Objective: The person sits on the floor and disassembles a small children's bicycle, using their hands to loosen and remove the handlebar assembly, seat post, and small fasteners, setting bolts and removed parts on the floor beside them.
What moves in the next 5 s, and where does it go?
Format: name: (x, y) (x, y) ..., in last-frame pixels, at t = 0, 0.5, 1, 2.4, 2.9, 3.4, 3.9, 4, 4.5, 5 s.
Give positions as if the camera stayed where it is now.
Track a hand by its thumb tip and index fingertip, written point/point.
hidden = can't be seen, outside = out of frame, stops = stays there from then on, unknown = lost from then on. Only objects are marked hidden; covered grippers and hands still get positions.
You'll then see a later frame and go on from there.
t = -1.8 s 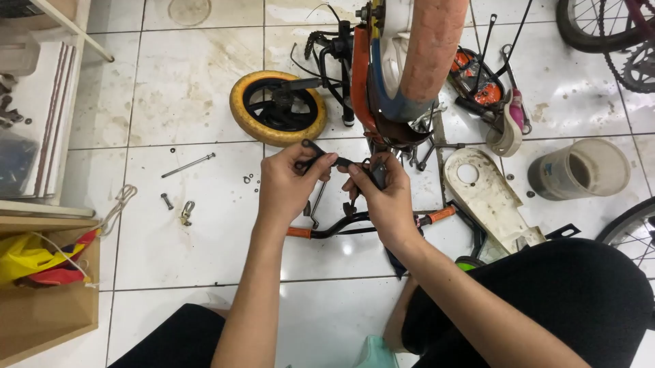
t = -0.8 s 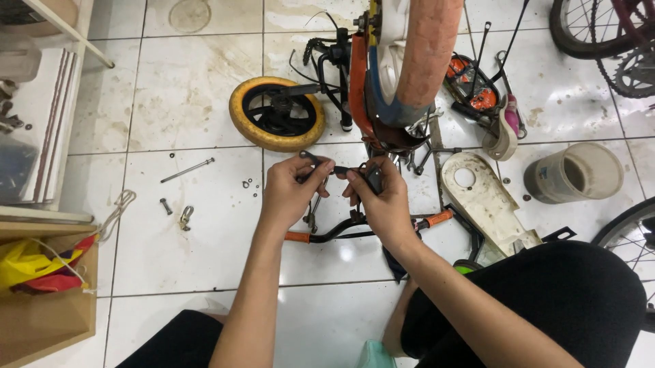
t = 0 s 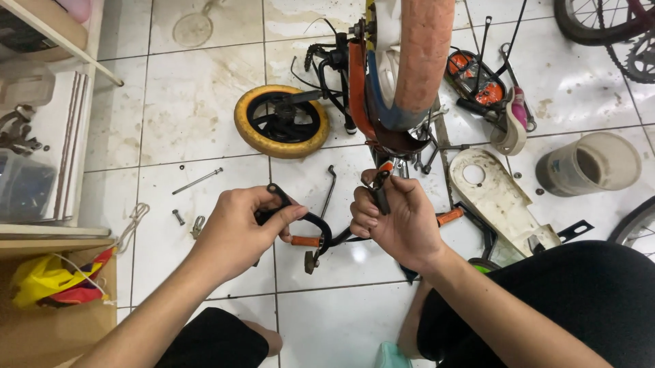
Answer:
black brake caliper: (305, 218) (317, 210) (326, 219) (327, 227) (327, 231) (323, 237) (320, 241) (321, 242) (285, 248) (314, 255)
black forked clamp bracket: (380, 194) (370, 192) (361, 195) (409, 182) (404, 196) (396, 228) (385, 224) (385, 225) (384, 224) (389, 206)
left hand: (296, 212)/(295, 216) (308, 203)/(310, 210) (319, 213)/(317, 223) (324, 216)/(317, 216) (325, 221)/(316, 221) (323, 227)/(313, 214) (319, 234)/(311, 218) (319, 234)/(311, 218) (305, 251)/(299, 250) (315, 249)/(311, 251)
right hand: (395, 174)/(369, 175) (383, 189)/(361, 166) (362, 210)/(365, 173) (398, 191)/(410, 172) (389, 205)/(402, 193) (384, 240)/(394, 224) (375, 237)/(387, 222) (375, 236)/(388, 219) (374, 231)/(390, 220) (381, 215)/(394, 202)

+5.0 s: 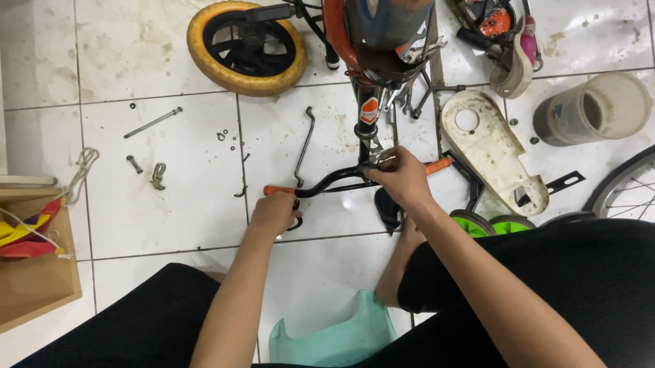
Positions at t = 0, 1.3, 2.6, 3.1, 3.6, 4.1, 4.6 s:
black forked clamp bracket: (377, 166) (380, 164) (380, 165) (397, 162) (375, 163) (375, 163) (361, 168)
left hand: (294, 210)/(290, 212) (302, 204)/(296, 208) (309, 198)/(302, 200) (306, 200)/(301, 202) (306, 198)/(301, 201) (303, 200)/(301, 202) (353, 175)/(351, 165)
right hand: (367, 176)/(383, 161) (368, 174)/(389, 154) (372, 175)/(379, 161) (389, 174)/(396, 156) (366, 171)/(374, 167) (372, 167)/(374, 160) (373, 164)/(377, 169)

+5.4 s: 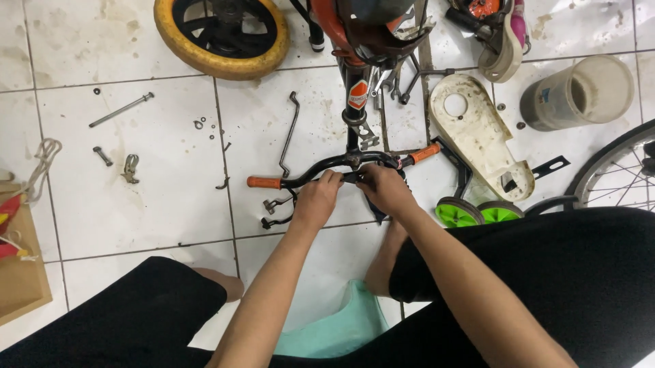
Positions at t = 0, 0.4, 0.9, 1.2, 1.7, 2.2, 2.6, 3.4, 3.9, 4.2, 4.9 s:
black forked clamp bracket: (353, 178) (351, 175) (352, 177) (351, 174) (350, 168) (351, 168) (352, 167) (347, 166) (345, 167) (345, 166) (351, 177)
left hand: (339, 183)/(339, 179) (340, 186)/(339, 176) (348, 185)/(344, 180) (338, 182)/(341, 174) (329, 174)/(341, 168) (327, 173)/(341, 168) (331, 172)/(343, 167) (321, 173)/(328, 185) (324, 175)/(333, 166) (318, 177)/(334, 167) (323, 192)/(319, 192)
right hand: (362, 187)/(361, 174) (358, 185)/(358, 170) (355, 183)/(360, 181) (352, 181)/(362, 182) (351, 179)/(362, 175) (352, 176)/(359, 160) (354, 175)/(359, 169) (348, 171)/(356, 172) (351, 170)/(358, 178) (348, 174)/(359, 180) (342, 186)/(352, 181)

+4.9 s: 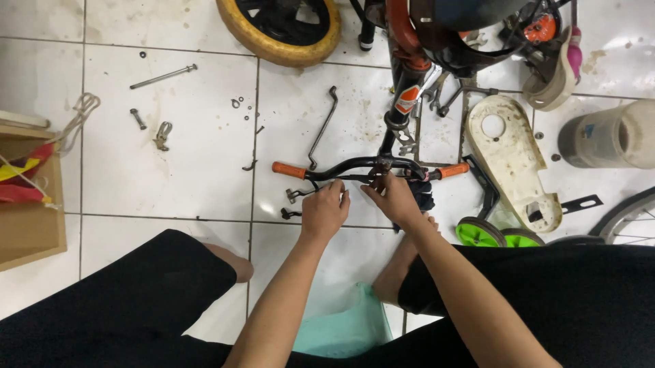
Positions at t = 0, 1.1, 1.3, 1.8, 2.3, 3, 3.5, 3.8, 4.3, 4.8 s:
black forked clamp bracket: (375, 183) (263, 150) (251, 143) (240, 142) (236, 140) (237, 134) stops
small curved black clamp strap: (250, 166) (232, 149) (225, 139) (223, 145) (220, 142) (222, 138) hidden hidden hidden (232, 143)
left hand: (345, 193)/(341, 192) (242, 155)/(240, 156) (233, 143)/(235, 143) (242, 142)/(233, 139) (238, 139)/(228, 136) (237, 133)/(228, 132) (241, 139)/(213, 131) (240, 139)/(224, 133) (242, 140)/(228, 135) (244, 139)/(238, 139)
right hand: (365, 190)/(376, 187) (262, 154)/(264, 140) (252, 150)/(253, 133) (259, 134)/(242, 128) (264, 127)/(257, 119) (262, 126)/(262, 123) (269, 136)/(273, 121) (279, 163)/(282, 148) (273, 181)/(278, 154) (273, 189)/(282, 155)

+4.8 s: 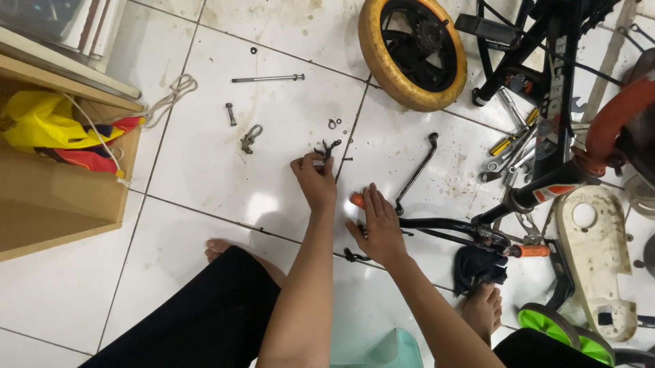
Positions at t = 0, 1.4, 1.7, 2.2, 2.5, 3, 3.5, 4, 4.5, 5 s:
black brake caliper: (360, 251) (360, 251) (360, 251) (360, 251) (360, 251) (381, 252) (399, 272) (405, 257) (449, 269) (604, 286)
small curved black clamp strap: (318, 162) (434, 261) (383, 215) (316, 160) (314, 170) stops
left hand: (330, 160)/(323, 159) (421, 241)/(418, 240) (380, 217)/(378, 215) (320, 169)/(314, 165) (331, 186)/(323, 183) (380, 244)/(369, 246) (387, 269)/(385, 269) (393, 272)/(386, 269) (434, 251)/(427, 234) (589, 268)/(561, 247)
right hand: (346, 222)/(365, 189) (425, 247)/(425, 240) (415, 248)/(415, 244) (399, 242)/(408, 236) (382, 233)/(412, 229) (384, 247)/(382, 247) (418, 254)/(412, 263) (409, 242)/(404, 245) (479, 290)/(454, 287) (635, 286)/(606, 306)

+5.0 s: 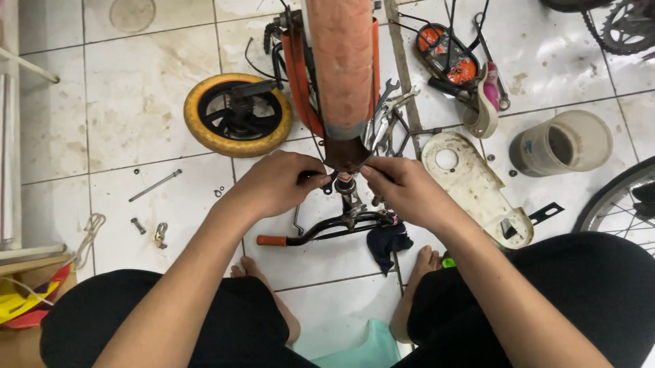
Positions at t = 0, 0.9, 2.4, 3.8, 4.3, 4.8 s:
black brake caliper: (338, 184) (344, 184) (308, 173) (342, 154) (361, 160) (370, 153)
right hand: (363, 173)/(364, 194) (381, 157)/(369, 153) (347, 197)/(345, 179) (364, 156)/(356, 173) (373, 155)/(359, 168) (377, 153)/(363, 164)

